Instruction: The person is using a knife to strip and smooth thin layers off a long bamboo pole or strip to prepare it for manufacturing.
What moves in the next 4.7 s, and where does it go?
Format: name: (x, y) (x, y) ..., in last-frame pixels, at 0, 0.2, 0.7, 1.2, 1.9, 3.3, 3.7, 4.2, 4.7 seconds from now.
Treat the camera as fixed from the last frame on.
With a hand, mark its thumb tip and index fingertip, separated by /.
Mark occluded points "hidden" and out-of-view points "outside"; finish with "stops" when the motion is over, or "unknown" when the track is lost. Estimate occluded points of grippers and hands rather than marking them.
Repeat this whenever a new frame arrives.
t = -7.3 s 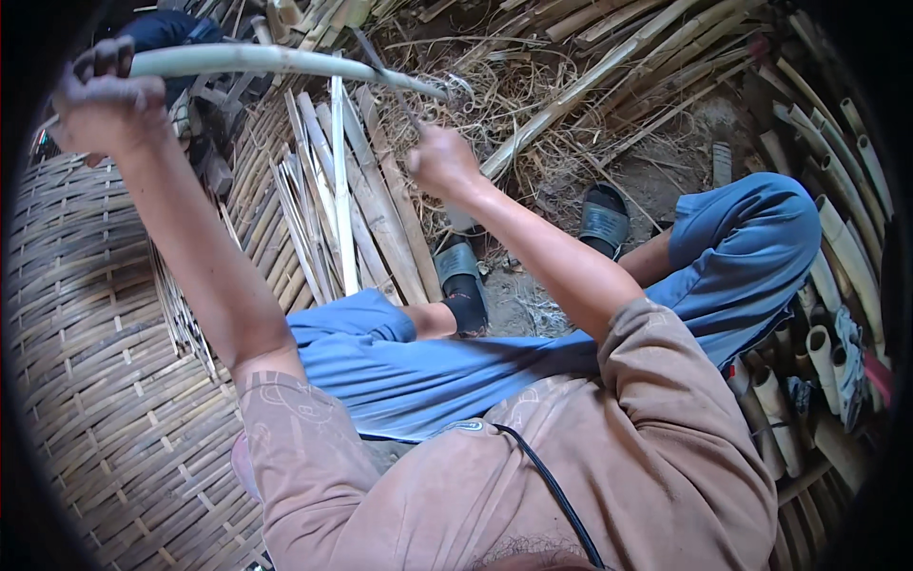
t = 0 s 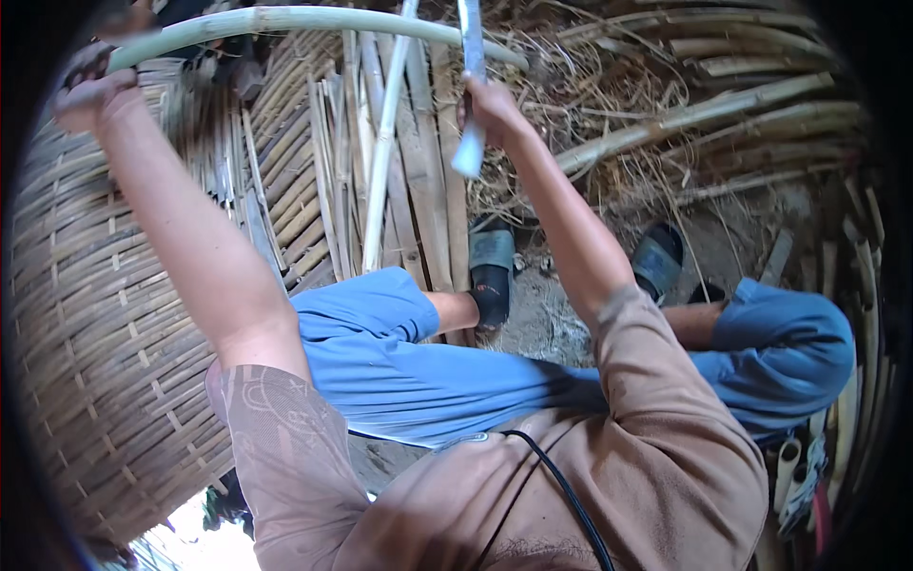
long knife with white handle: (474, 71) (484, 73) (464, 66) (593, 74) (587, 123) hidden (856, 135) hidden hidden
pale green bamboo strip: (317, 19) (172, 36) hidden outside (436, 191) stops
yellowish split bamboo strip: (685, 117) (685, 117) (685, 117) (685, 117) (685, 117) (685, 117) (685, 117) (685, 117) (435, 168)
right hand: (450, 81)/(450, 100) (473, 82)/(471, 101) (461, 96)/(461, 115) (598, 95)/(592, 115) (584, 113)/(581, 118) unknown

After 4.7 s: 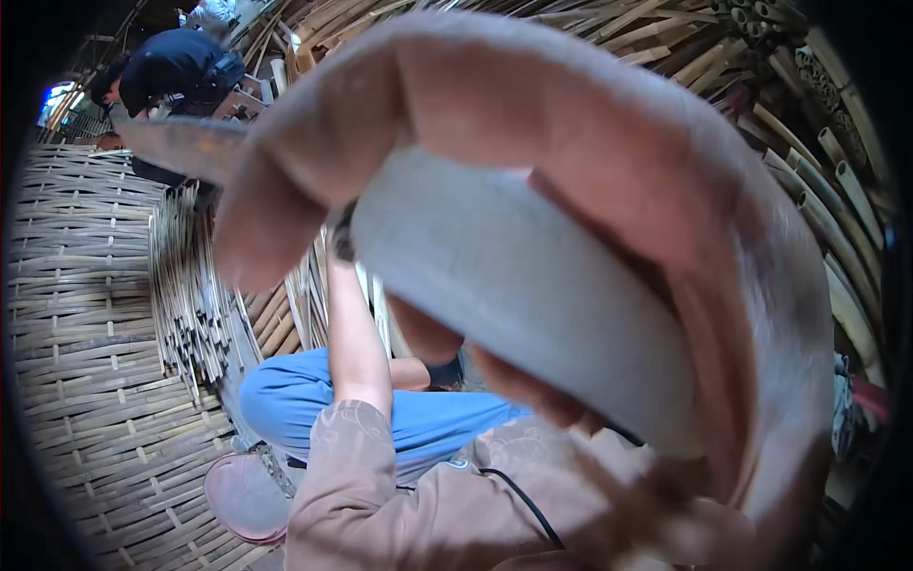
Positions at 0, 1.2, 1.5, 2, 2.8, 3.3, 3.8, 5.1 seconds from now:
long knife with white handle: (349, 214) (558, 47) (553, 58) (537, 69) (442, 148) (369, 193) (372, 185) (347, 148)
yellowish split bamboo strip: (344, 240) (247, 155) (256, 156) (235, 177) (214, 182) (212, 187) (219, 181) (238, 152)
left hand: (375, 189)/(370, 176) (42, 201)/(46, 197) (109, 170)/(130, 144) (84, 179)/(94, 173) (120, 163)/(139, 147) (114, 170)/(123, 187) (123, 154)/(128, 182) (128, 105)/(143, 118)

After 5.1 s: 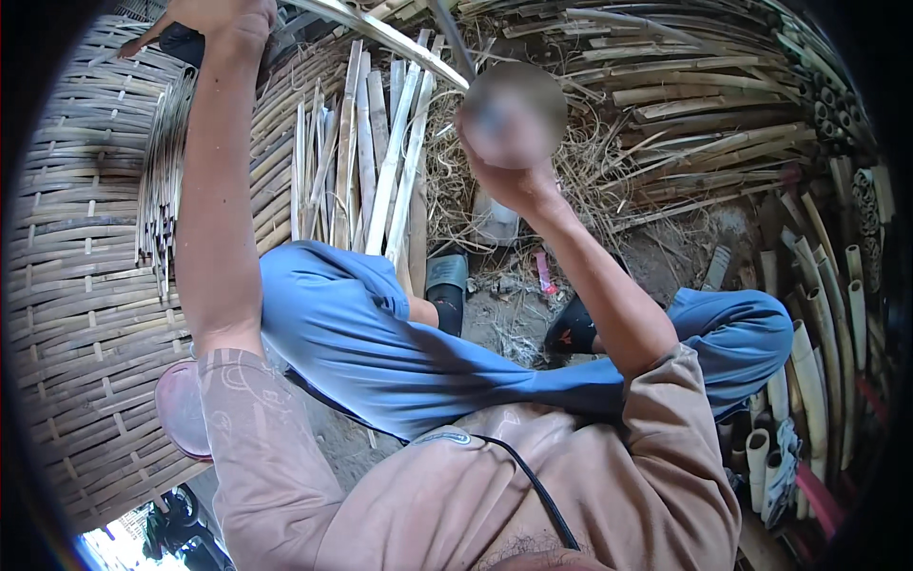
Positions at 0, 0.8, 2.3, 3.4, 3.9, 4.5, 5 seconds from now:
long knife with white handle: (465, 69) (473, 117) (469, 154) (387, 123) (410, 117) (504, 162) (521, 165)
yellowish split bamboo strip: (349, 17) (337, 21) (276, 46) (301, 63) (310, 53) (319, 42) (345, 45)
right hand: (464, 123)/(465, 120) (489, 175)/(492, 171) (472, 186)/(478, 180) (418, 186)/(424, 180) (437, 181)/(437, 163) (501, 192)/(509, 192) (513, 190)/(520, 198)

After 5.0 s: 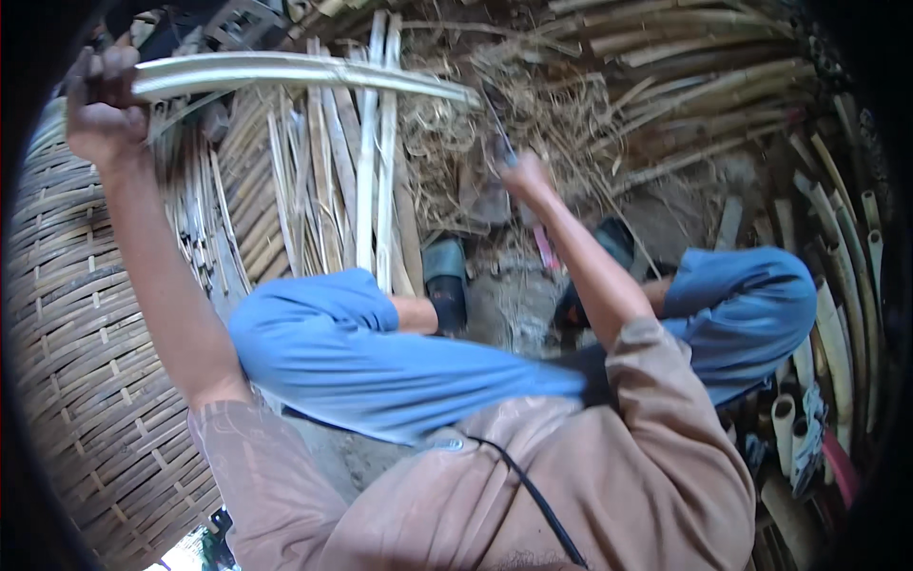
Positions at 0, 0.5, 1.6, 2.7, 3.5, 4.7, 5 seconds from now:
long knife with white handle: (502, 136) (459, 141) (504, 145) (465, 136) (508, 152) (409, 129) (515, 140)
yellowish split bamboo strip: (264, 67) (256, 73) (231, 64) (216, 85) (257, 75) (230, 76) (264, 2)
right hand: (498, 164)/(507, 170) (456, 172)/(461, 164) (503, 183)/(511, 174) (465, 174)/(473, 165) (504, 180)/(511, 179) (439, 181)/(443, 168) (505, 180)/(512, 183)

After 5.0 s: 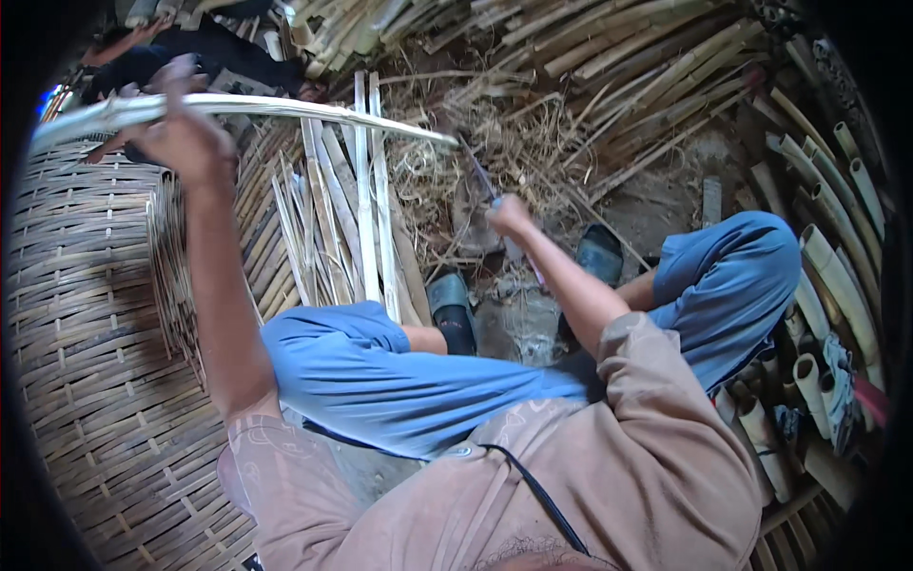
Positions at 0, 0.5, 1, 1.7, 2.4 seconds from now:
long knife with white handle: (482, 177) (466, 133) (706, 369) (735, 433) (649, 81)
yellowish split bamboo strip: (250, 106) (116, 149) (263, 141) (398, 112) (484, 84)
left hand: (178, 78)/(146, 89) (305, 70)/(303, 68) (375, 103)/(365, 106) (395, 181)/(396, 162) (413, 205)/(431, 210)
right hand: (481, 216)/(488, 217) (452, 170)/(434, 145) (721, 440)/(668, 496) (714, 480)/(676, 482) (640, 100)/(646, 87)

